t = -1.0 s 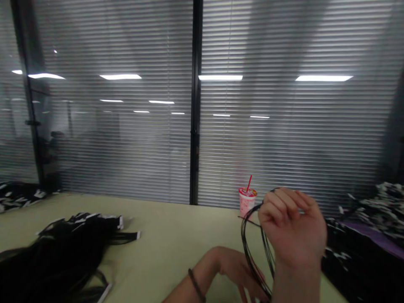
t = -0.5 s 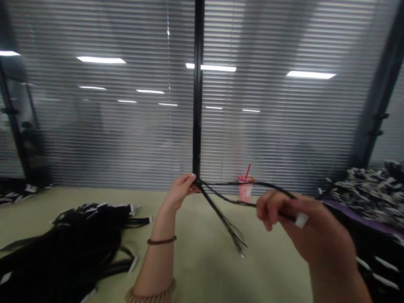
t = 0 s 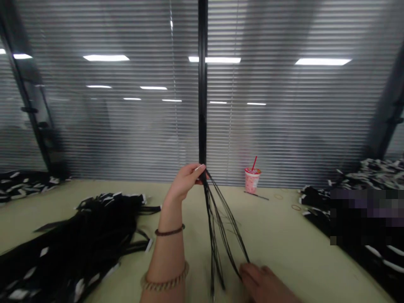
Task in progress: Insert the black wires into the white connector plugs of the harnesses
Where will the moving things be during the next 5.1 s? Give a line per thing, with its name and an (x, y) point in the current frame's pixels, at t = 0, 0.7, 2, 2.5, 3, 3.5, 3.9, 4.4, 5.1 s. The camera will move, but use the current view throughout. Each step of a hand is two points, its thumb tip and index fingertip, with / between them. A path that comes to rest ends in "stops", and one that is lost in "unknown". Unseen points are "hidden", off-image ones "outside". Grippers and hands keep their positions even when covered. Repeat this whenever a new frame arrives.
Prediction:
black wire harness with white connectors: (216, 215) (217, 183) (228, 188) (232, 189) (230, 187) (230, 190) (229, 186) (231, 190) (230, 184)
left hand: (205, 165)/(205, 172) (210, 160)/(214, 154) (234, 171)/(234, 165) (233, 182)/(240, 166) (232, 179)/(239, 169) (232, 184)/(239, 173) (231, 171)/(235, 164) (237, 171)/(238, 161) (227, 163)/(223, 158)
right hand: (248, 292)/(238, 280) (224, 204)/(224, 204) (236, 172)/(238, 177) (236, 171)/(238, 176) (236, 177)/(236, 178) (235, 183)/(235, 182) (233, 181)/(234, 180) (230, 181)/(233, 181) (232, 169)/(224, 183)

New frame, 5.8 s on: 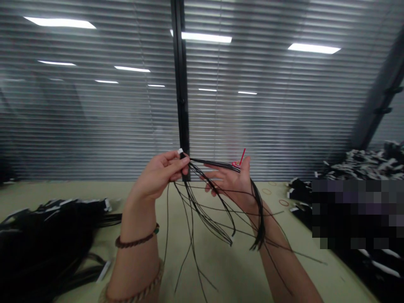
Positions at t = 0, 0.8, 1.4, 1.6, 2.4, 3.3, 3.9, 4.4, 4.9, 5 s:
black wire harness with white connectors: (207, 183) (189, 177) (213, 175) (229, 172) (229, 184) (211, 188) (221, 197) (222, 196) stops
left hand: (190, 160)/(189, 162) (169, 148)/(170, 154) (200, 179)/(204, 161) (189, 174)/(193, 157) (212, 175)/(216, 166) (206, 164)/(200, 177) (217, 168)/(213, 179) (220, 170)/(212, 184) (220, 175)/(221, 182) (219, 174)/(218, 181)
right hand: (248, 154)/(207, 163) (199, 189)/(190, 178) (227, 170)/(228, 148) (244, 160)/(246, 143) (268, 148)/(247, 150) (277, 168)/(289, 172) (219, 188)/(213, 179) (228, 183)/(223, 186) (224, 187)/(221, 184) (224, 185)/(221, 184)

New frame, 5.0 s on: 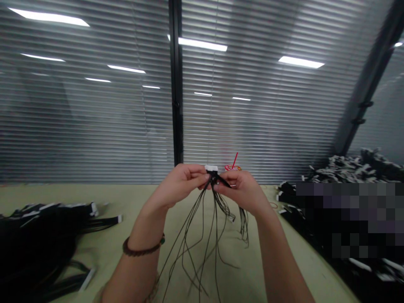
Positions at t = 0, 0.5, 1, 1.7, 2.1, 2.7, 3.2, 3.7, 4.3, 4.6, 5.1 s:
black wire harness with white connectors: (215, 199) (218, 197) (222, 193) (222, 194) (213, 196) (205, 197) (204, 198) (198, 197) (198, 193) (203, 194) (209, 198)
left hand: (211, 177)/(209, 184) (217, 176)/(217, 179) (221, 183)/(219, 182) (210, 184)/(218, 184) (220, 170)/(218, 177) (217, 176)/(213, 179) (220, 176)/(215, 180) (217, 177)/(211, 179) (213, 177)/(204, 179) (220, 183)/(217, 176) (224, 177)/(221, 179)
right hand: (215, 188)/(213, 187) (218, 180)/(217, 183) (227, 171)/(224, 173) (228, 177)/(228, 178) (222, 182)/(229, 188) (220, 186)/(223, 192) (216, 192)/(223, 190) (218, 192)/(228, 190) (219, 192)/(231, 192) (219, 192)/(224, 189) (214, 187)/(215, 187)

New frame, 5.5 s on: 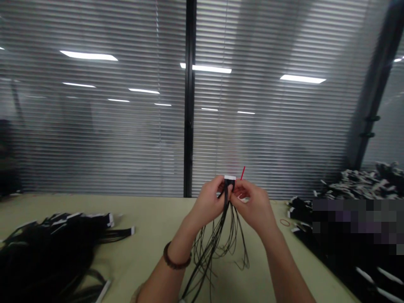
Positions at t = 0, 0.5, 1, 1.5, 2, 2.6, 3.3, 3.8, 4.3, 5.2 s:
black wire harness with white connectors: (224, 214) (225, 212) (222, 210) (219, 211) (214, 198) (220, 200) (210, 212) (196, 215) (204, 218) (218, 224)
left hand: (231, 187)/(230, 191) (229, 186)/(225, 191) (229, 186)/(227, 189) (231, 186)/(230, 190) (210, 187)/(213, 184) (203, 193)/(202, 196) (225, 189)/(226, 187) (221, 180)/(219, 188) (229, 188)/(228, 196) (233, 193)/(237, 178)
right hand: (231, 192)/(231, 191) (228, 192)/(227, 191) (229, 191)/(229, 190) (230, 189)/(230, 190) (233, 192)/(233, 194) (228, 193)/(226, 197) (224, 197)/(219, 209) (242, 196)/(201, 233) (227, 197)/(201, 236) (230, 179)/(222, 179)

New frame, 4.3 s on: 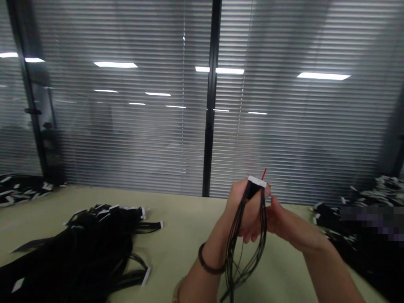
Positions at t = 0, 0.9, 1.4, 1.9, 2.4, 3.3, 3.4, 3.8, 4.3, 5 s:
black wire harness with white connectors: (245, 215) (256, 222) (269, 214) (277, 214) (278, 223) (275, 223) (276, 228) (287, 286) outside outside
left hand: (269, 188)/(267, 195) (270, 193)/(272, 178) (274, 196)/(269, 183) (272, 186)/(277, 204) (290, 221)/(281, 232) (283, 249)/(262, 244) (283, 255)/(258, 247) outside (367, 248)/outside (325, 249)/(357, 277)
right hand: (268, 196)/(243, 231) (266, 180)/(255, 179) (277, 183)/(271, 176) (282, 182)/(281, 174) (276, 189)/(272, 181) (335, 183)/(322, 174) (342, 185)/(328, 175) (293, 226)/(283, 234) (283, 266)/(278, 278) (333, 270)/(315, 262)

